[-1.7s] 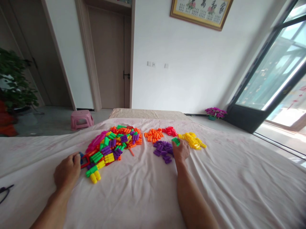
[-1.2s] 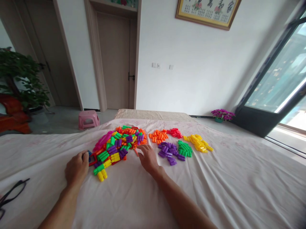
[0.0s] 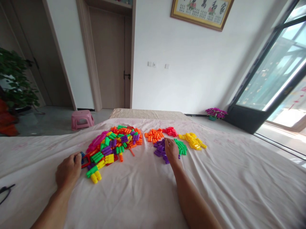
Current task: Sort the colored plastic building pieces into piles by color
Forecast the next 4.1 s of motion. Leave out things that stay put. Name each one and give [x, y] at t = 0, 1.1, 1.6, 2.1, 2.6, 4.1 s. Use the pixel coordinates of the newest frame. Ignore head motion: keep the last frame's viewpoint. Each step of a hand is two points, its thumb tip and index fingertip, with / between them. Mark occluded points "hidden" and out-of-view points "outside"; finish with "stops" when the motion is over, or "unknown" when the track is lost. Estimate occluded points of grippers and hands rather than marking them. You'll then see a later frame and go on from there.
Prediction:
green building piece: [120, 150] [120, 150] [120, 150] [122, 149] [169, 138] hidden
right hand: [167, 139]/[164, 139] [161, 143]/[160, 142] [123, 153]/[120, 149] [125, 151]/[125, 152] [171, 140]/[170, 142] [136, 142]/[135, 142]

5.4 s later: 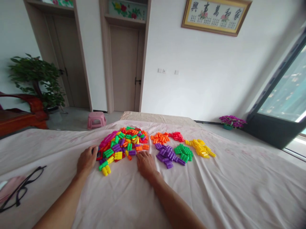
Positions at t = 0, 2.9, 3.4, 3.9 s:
right hand: [138, 159]/[136, 156] [140, 146]/[139, 147] [163, 141]/[162, 144] [151, 144]/[149, 146]

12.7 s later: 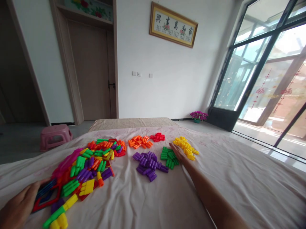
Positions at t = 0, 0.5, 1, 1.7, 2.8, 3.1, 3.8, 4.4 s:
purple building piece: [107, 174] [107, 174] [107, 174] [107, 180] hidden hidden hidden hidden
small orange building piece: [101, 183] [101, 183] [101, 183] [101, 183] [101, 183] [105, 180] [122, 161] [137, 147]
right hand: [172, 146]/[170, 146] [163, 141]/[161, 144] [118, 174]/[112, 166] [103, 187]/[104, 181] [96, 191]/[93, 180] [108, 183]/[104, 181] [123, 163]/[119, 161] [138, 149]/[134, 144]

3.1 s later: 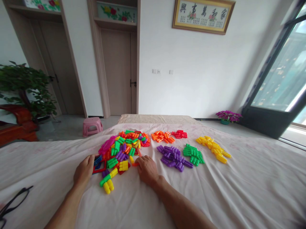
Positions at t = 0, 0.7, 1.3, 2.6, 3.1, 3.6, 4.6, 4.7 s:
small orange building piece: [135, 164] [149, 151] [161, 140] hidden hidden hidden hidden hidden
small yellow building piece: [132, 160] [132, 160] [132, 160] [164, 142] [209, 148] hidden hidden hidden
yellow three-prong building piece: [123, 166] [123, 166] [123, 166] [123, 166] [123, 166] [123, 166] [129, 167] [130, 166]
right hand: [138, 166]/[135, 164] [151, 152]/[146, 150] [162, 142]/[159, 137] [166, 145]/[162, 141] [208, 149]/[207, 144] [182, 145]/[176, 142] [130, 171]/[127, 167] [132, 169]/[128, 165]

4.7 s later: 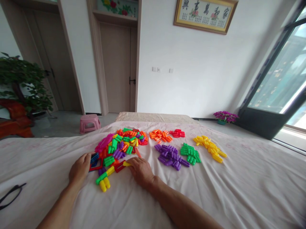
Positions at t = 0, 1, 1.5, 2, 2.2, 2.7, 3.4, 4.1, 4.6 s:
yellow three-prong building piece: [127, 164] [155, 141] [202, 143] hidden hidden hidden hidden hidden hidden
thin orange plastic piece: [138, 153] [138, 153] [138, 153] [138, 153] [138, 153] [139, 155] [139, 160] [136, 159] [138, 162]
red frame tile: [119, 167] [119, 167] [119, 167] [119, 167] [119, 167] [119, 167] [119, 167] [119, 167] [128, 165]
right hand: [129, 167]/[126, 163] [154, 146]/[153, 137] [200, 145]/[203, 141] [177, 140]/[173, 135] [153, 150]/[147, 148] [142, 162]/[140, 164] [145, 162]/[139, 160] [140, 165]/[135, 160] [142, 161]/[136, 159]

